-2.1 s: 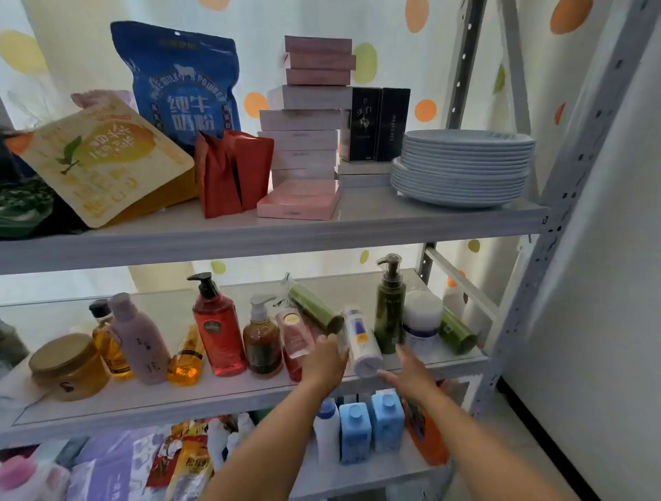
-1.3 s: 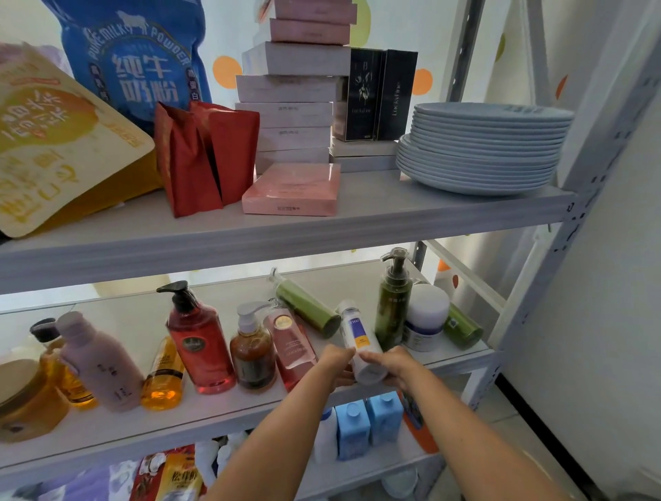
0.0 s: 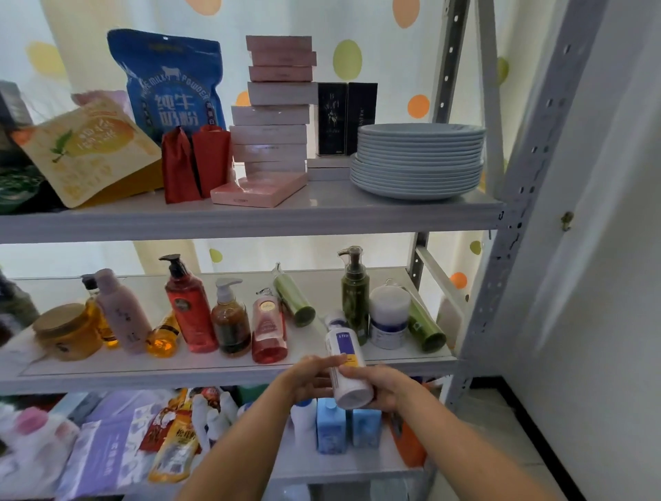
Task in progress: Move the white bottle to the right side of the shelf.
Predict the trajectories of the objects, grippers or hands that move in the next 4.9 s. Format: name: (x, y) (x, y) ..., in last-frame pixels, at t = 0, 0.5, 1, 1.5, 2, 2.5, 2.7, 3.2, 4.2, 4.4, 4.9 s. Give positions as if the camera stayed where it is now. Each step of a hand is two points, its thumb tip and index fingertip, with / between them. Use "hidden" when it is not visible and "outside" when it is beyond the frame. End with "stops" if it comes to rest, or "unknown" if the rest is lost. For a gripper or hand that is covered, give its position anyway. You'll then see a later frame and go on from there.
white bottle with blue and orange label: (347, 364) (373, 367) (376, 370) (362, 363) (343, 352) (346, 339) (345, 331) (348, 323) (357, 316) (358, 318) (348, 311)
tall dark green pump bottle: (355, 297) (355, 297) (355, 298) (343, 293) (318, 290) stops
light green pump bottle: (423, 325) (423, 325) (423, 325) (423, 325) (423, 325) (423, 325) (423, 325) (423, 325) (417, 308) (417, 310) (423, 307)
left hand: (349, 361)/(343, 367) (340, 321)/(322, 325) (368, 289)/(353, 274) (353, 283)/(338, 274) (326, 275)/(313, 268) (329, 281)/(318, 270) (329, 283)/(313, 264) (350, 363)/(340, 314) (371, 348)/(356, 299) (370, 350)/(355, 304) (369, 339)/(354, 305)
right hand: (333, 374)/(342, 373) (366, 386)/(376, 381) (368, 389)/(379, 383) (354, 383)/(369, 381) (335, 368)/(354, 369) (335, 344)/(369, 351) (339, 337)/(369, 341) (342, 336)/(375, 343) (409, 329)/(432, 328) (406, 327)/(433, 331) (410, 329)/(440, 332)

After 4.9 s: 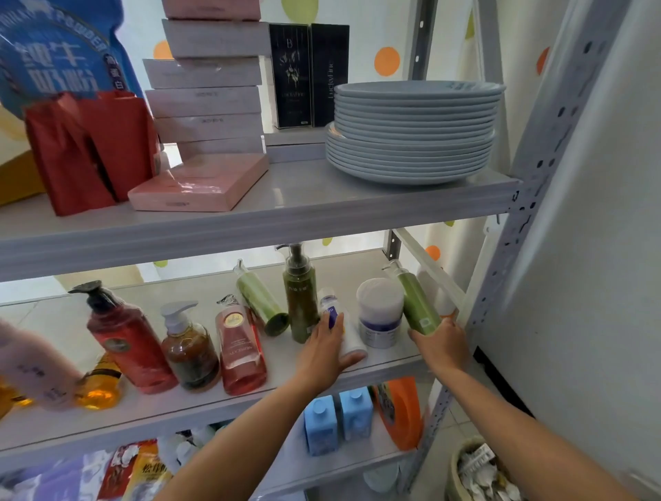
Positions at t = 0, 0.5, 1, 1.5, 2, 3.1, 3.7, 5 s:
white bottle with blue and orange label: (337, 320) (321, 329) (321, 329) (321, 329) (321, 329) (329, 318) (352, 311) (362, 320)
light green pump bottle: (416, 301) (417, 297) (371, 329) (325, 386) (260, 388) (278, 329) stops
left hand: (364, 349)/(340, 309) (388, 322)/(395, 325) (391, 345)/(375, 341) (332, 406)/(325, 385) (271, 402)/(262, 385) (291, 328)/(275, 333) (295, 328)/(283, 331) (293, 332)/(281, 333)
right hand: (407, 329)/(438, 327) (404, 329)/(437, 337) (355, 369)/(387, 358) (329, 411)/(339, 401) (267, 406)/(275, 397) (324, 365)/(314, 312) (340, 345)/(343, 300) (295, 315)/(314, 294)

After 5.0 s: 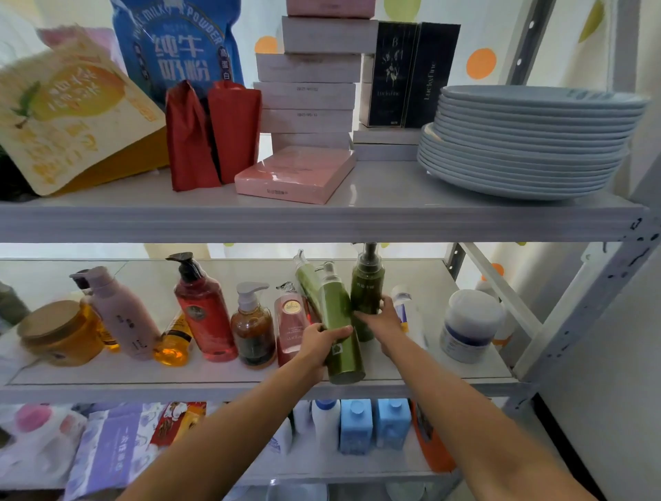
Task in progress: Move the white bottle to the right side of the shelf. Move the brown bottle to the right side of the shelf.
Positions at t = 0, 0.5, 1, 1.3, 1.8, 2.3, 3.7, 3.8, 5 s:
tall dark green pump bottle: (367, 292) (378, 295) (391, 295) stops
light green pump bottle: (339, 326) (349, 327) (361, 328) (359, 323) (359, 327) (359, 333) stops
brown bottle with white pump: (254, 332) (254, 332) (254, 332) (254, 332) (254, 332) (254, 332) (262, 314) (265, 312) (331, 326)
clear pink pump bottle: (292, 325) (292, 325) (292, 325) (292, 325) (292, 325) (293, 331) (288, 357) (288, 357) (284, 330)
left hand: (351, 329)/(337, 328) (362, 329)/(347, 328) (375, 330)/(359, 330) (377, 329)/(350, 330) (349, 335)/(345, 327) (282, 349)/(278, 355) (251, 346)/(239, 344) (251, 345)/(240, 342) (279, 357)/(296, 326)
right hand: (353, 313)/(373, 296) (367, 314)/(383, 296) (389, 323)/(407, 315) (366, 344)/(374, 340) (358, 343)/(373, 332) (297, 348)/(312, 335) (239, 331)/(276, 300) (241, 328)/(280, 297) (307, 333)/(347, 315)

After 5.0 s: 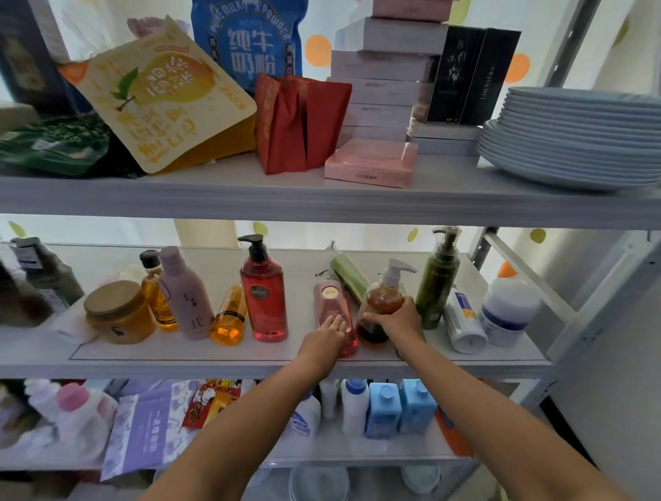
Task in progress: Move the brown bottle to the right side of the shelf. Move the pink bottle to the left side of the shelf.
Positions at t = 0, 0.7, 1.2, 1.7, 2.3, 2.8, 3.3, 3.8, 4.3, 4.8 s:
brown bottle with white pump: (381, 309) (347, 309) stops
clear pink pump bottle: (334, 313) (307, 308) (304, 324) stops
opaque pale pink pump bottle: (186, 295) (186, 295) (186, 295) (186, 295) (186, 295) (186, 295) (180, 294) (191, 298) (186, 302) (159, 290)
left hand: (332, 337)/(345, 310) (303, 333)/(311, 308) (305, 370)/(298, 338) (236, 382)/(219, 325) (158, 381)/(163, 322) (157, 371)/(160, 314) (169, 305)/(149, 268) (170, 306)/(166, 286) (171, 303)/(166, 275) (139, 335)/(148, 301)
right hand: (362, 315)/(395, 299) (329, 320)/(360, 299) (317, 361)/(333, 333) (226, 385)/(244, 317) (176, 351)/(215, 298) (193, 352)/(223, 299) (185, 344)/(220, 290) (177, 321)/(198, 292) (164, 325)/(188, 294) (131, 312)/(159, 291)

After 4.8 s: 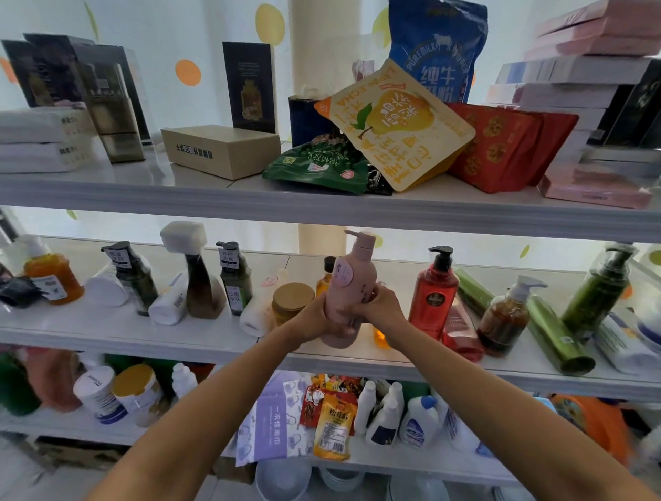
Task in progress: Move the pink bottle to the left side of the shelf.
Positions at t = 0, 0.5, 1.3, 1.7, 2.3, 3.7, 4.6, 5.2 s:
opaque pale pink pump bottle: (349, 292) (289, 300) (292, 305) (296, 300) (262, 294) (287, 293) (290, 307) (289, 309)
amber bottle with black cap: (325, 283) (325, 283) (330, 294) (350, 296) (357, 294) stops
round gold jar: (292, 306) hidden hidden hidden (293, 300) (326, 302) stops
left hand: (353, 331)/(349, 301) (297, 312)/(287, 303) (292, 309)/(292, 305) (298, 303)/(299, 302) (263, 303)/(265, 297) (290, 301)/(290, 300) (264, 301)/(268, 287) (244, 331)/(241, 310)
right hand: (341, 311)/(355, 293) (297, 293)/(298, 299) (321, 300)/(334, 300) (340, 310)/(360, 302) (276, 305)/(293, 271) (269, 329)/(293, 300) (274, 326)/(303, 307) (254, 310)/(269, 285)

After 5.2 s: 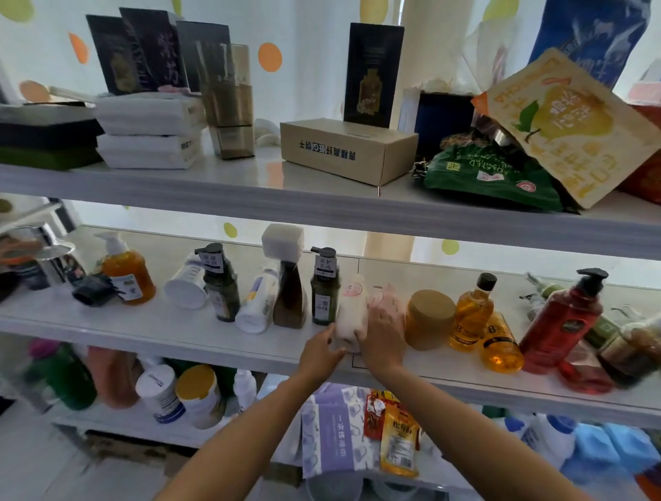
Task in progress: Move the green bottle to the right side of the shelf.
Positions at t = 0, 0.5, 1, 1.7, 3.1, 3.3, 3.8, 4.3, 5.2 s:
dark green pump bottle with white tag: (221, 284) (221, 284) (221, 284) (221, 283) (256, 272) (256, 273) (263, 278) (265, 285) (284, 303)
white bottle with blue and orange label: (258, 301) (258, 301) (258, 301) (258, 301) (254, 314) (255, 315) (255, 310) (239, 288) (218, 289)
left hand: (345, 348)/(335, 323) (263, 331)/(255, 318) (234, 319)/(230, 322) (234, 296)/(216, 282) (257, 306)/(251, 323) (258, 306)/(249, 318) (256, 300)/(244, 311) (243, 298)/(226, 310) (273, 298)/(264, 272)
right hand: (358, 327)/(372, 298) (282, 333)/(295, 312) (245, 309)/(264, 323) (247, 308)/(263, 308) (242, 300)/(264, 285) (242, 300)/(264, 285) (247, 305)/(269, 290) (251, 313)/(273, 300) (269, 331)/(289, 314)

